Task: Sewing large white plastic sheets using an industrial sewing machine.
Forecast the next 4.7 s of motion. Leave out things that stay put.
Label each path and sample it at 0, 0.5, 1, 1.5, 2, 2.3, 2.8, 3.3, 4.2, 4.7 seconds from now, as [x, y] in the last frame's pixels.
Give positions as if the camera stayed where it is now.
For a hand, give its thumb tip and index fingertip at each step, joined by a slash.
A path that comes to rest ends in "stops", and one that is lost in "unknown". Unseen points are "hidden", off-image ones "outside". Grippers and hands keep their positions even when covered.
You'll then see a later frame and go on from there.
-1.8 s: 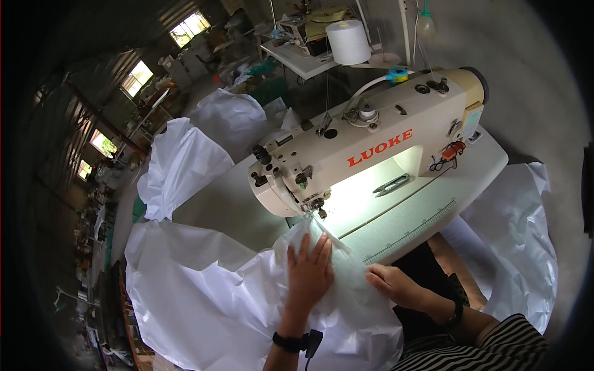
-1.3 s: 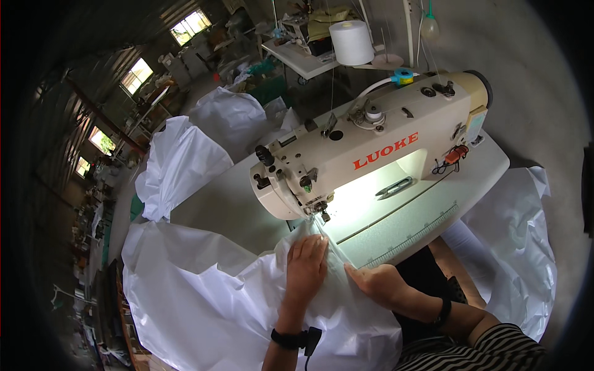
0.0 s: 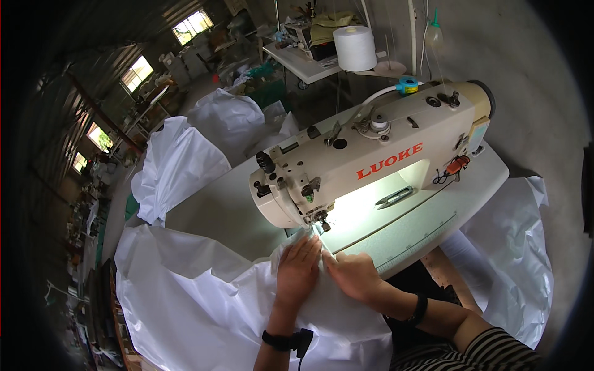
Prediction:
large white plastic sheet with clear liner: [241, 306] [239, 305] [243, 308] [240, 315] [238, 309] [238, 308] [247, 301] [250, 310] [247, 316] [251, 322]
left hand: [315, 258]/[319, 244] [308, 254]/[315, 242] [298, 292]/[298, 277] [308, 245]/[309, 238] [313, 238]/[313, 235] [314, 246]/[315, 240] [291, 281]/[292, 266] [279, 326]/[279, 316] outside outside
right hand: [333, 265]/[328, 253] [329, 265]/[322, 249] [330, 260]/[326, 247] [341, 279]/[347, 274] [338, 260]/[341, 258] [337, 268]/[335, 259] [323, 257]/[318, 241] [382, 327]/[379, 315] [357, 356]/[359, 350] outside

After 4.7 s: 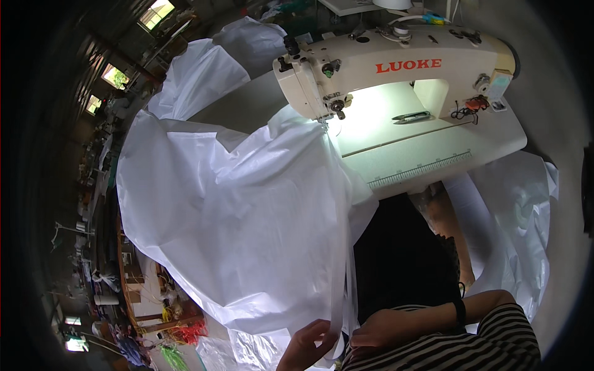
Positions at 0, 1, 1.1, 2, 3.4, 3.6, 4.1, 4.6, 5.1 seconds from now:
large white plastic sheet with clear liner: [249, 218] [243, 228] [243, 225] [251, 243] [233, 193] [232, 188] [242, 198] [229, 197] [223, 223]
left hand: [334, 334]/[336, 327] [270, 335]/[270, 327] [274, 335]/[275, 328] [349, 335]/[348, 336] [334, 222]/[335, 216] [336, 197]/[336, 189] [278, 234]/[263, 212] [223, 211]/[221, 197] [212, 286]/[206, 282]
right hand: [363, 351]/[360, 346] [348, 244]/[357, 235] [343, 242]/[351, 234] [366, 348]/[360, 343] [334, 184]/[335, 168] [327, 156]/[333, 169] [346, 281]/[340, 273] [322, 272]/[322, 264] [278, 216]/[266, 209]

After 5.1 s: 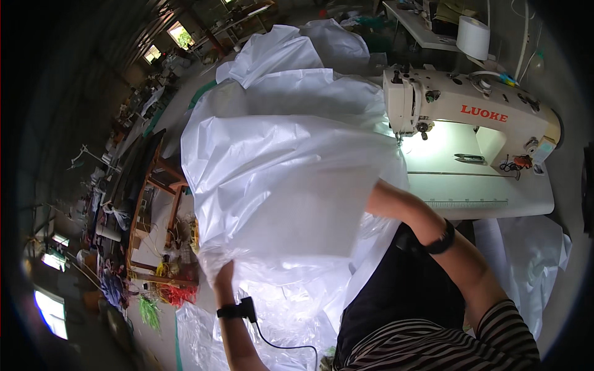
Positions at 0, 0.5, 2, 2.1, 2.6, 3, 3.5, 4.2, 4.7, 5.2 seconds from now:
large white plastic sheet with clear liner: [288, 190] [313, 174] [353, 177] [355, 178] [360, 183] [358, 190] [358, 190] [365, 188] [354, 189] [346, 180]
left hand: [244, 246]/[239, 240] [306, 231]/[298, 216] [379, 298]/[380, 295] [378, 295]/[380, 292] [384, 307]/[386, 297] [380, 315]/[376, 309] [378, 312]/[380, 303] [383, 310]/[391, 308] [388, 311]/[395, 307] [390, 311]/[393, 309]
right hand: [359, 199]/[349, 189] [367, 267]/[360, 266] [439, 289]/[433, 292] [439, 289]/[434, 291] [402, 325]/[400, 318] [386, 339]/[391, 329] [376, 341]/[371, 334] [395, 353]/[394, 348] [394, 347]/[394, 341] [394, 329]/[394, 320]

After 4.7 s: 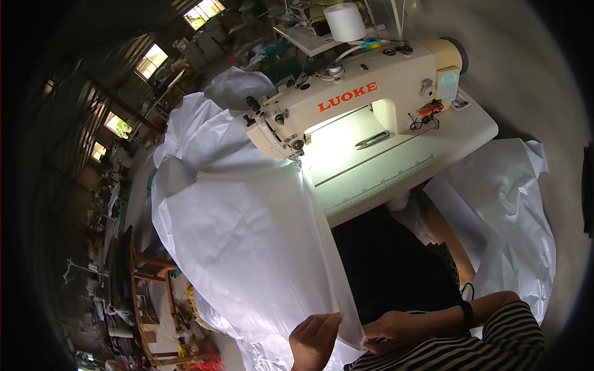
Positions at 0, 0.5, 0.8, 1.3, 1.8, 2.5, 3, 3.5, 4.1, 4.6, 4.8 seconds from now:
large white plastic sheet with clear liner: [251, 237] [243, 233] [241, 225] [238, 222] [240, 220] [241, 218] [237, 214] [237, 215] [242, 215] [242, 217] [238, 208]
left hand: [335, 322]/[337, 317] [342, 321]/[342, 318] [354, 310]/[355, 310] [367, 313]/[366, 311] [367, 319]/[368, 315] [375, 317]/[370, 317] [358, 311]/[356, 306] [342, 271]/[342, 265] [336, 272]/[336, 269] [311, 285]/[298, 284] [259, 288]/[246, 286]
right hand: [369, 349]/[367, 343] [356, 333]/[353, 326] [328, 267]/[319, 273] [322, 205]/[326, 184] [326, 219]/[329, 196] [323, 196]/[321, 185] [323, 206]/[314, 189] [318, 193]/[311, 176] [339, 231]/[334, 209] [338, 249]/[331, 221] [329, 234]/[322, 211]

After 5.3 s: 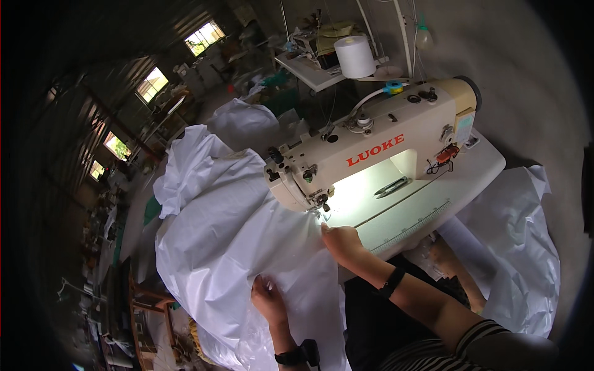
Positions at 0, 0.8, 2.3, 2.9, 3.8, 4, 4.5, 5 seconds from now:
large white plastic sheet with clear liner: [246, 258] [246, 256] [260, 274] [266, 294] [272, 296] [270, 293] [268, 276] [265, 267]
left hand: [269, 285]/[264, 279] [326, 249]/[331, 236] [311, 326]/[299, 309] outside [264, 365]/[256, 357] [356, 351]/[338, 338] [385, 346]/[386, 341] [260, 283]/[256, 277]
right hand: [332, 241]/[327, 228] [335, 202]/[336, 205] [365, 345]/[369, 343] [337, 321]/[331, 312] [400, 343]/[399, 341] [394, 323]/[391, 310] [371, 315]/[370, 289] [367, 319]/[354, 298]

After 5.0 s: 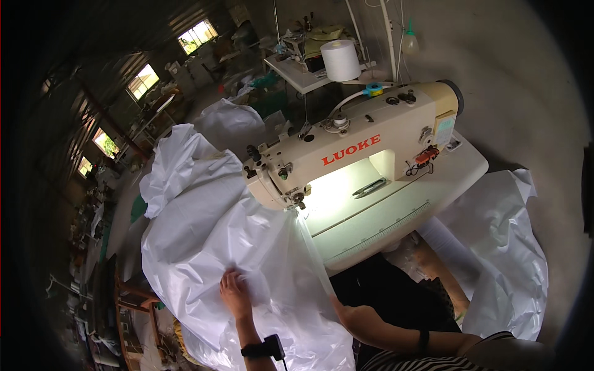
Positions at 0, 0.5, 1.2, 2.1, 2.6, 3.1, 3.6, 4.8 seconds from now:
large white plastic sheet with clear liner: [246, 264] [247, 270] [263, 295] [265, 296] [268, 293] [263, 302] [263, 299] [296, 277]
left hand: [242, 281]/[238, 275] [228, 253]/[220, 242] outside outside/[317, 367] outside outside outside [233, 291]/[224, 282]
right hand: [349, 319]/[335, 297] [325, 273]/[320, 253] [362, 327]/[364, 330] [358, 317]/[363, 318] [417, 255]/[425, 261] [394, 308]/[390, 296] [377, 340]/[376, 338] [415, 301]/[412, 291]

